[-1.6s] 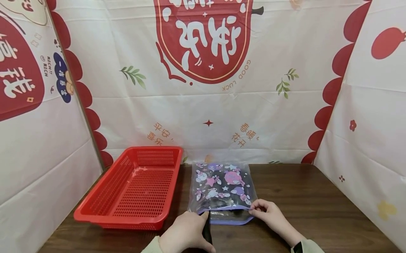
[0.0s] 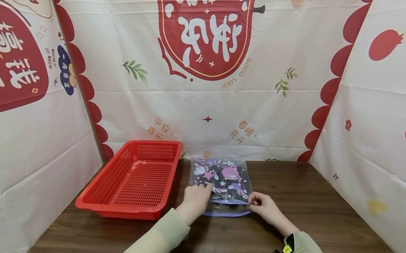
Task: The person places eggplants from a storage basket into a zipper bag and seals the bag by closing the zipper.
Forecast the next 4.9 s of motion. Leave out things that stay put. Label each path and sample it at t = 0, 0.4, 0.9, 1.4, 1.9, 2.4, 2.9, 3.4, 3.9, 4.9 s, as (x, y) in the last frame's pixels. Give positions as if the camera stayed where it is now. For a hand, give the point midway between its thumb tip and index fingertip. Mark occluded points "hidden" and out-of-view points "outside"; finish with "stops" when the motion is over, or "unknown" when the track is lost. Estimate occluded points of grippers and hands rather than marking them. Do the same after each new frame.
left hand: (214, 192) (201, 205) (196, 210) (196, 211) (200, 211) (197, 209) (197, 204) stops
right hand: (255, 206) (257, 214) (256, 216) (259, 217) (265, 214) (248, 213) (205, 208) stops

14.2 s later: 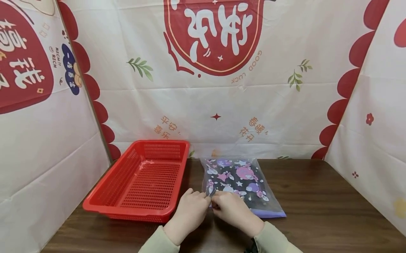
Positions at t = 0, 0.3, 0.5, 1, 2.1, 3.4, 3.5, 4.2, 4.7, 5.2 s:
right hand: (220, 209) (222, 209) (221, 209) (222, 207) (224, 209) (229, 210) (230, 210) (233, 211) stops

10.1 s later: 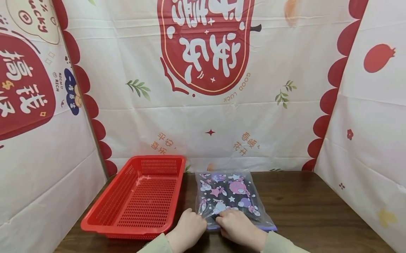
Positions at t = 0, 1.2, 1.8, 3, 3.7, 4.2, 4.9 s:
right hand: (229, 227) (232, 228) (233, 227) (235, 228) (236, 228) stops

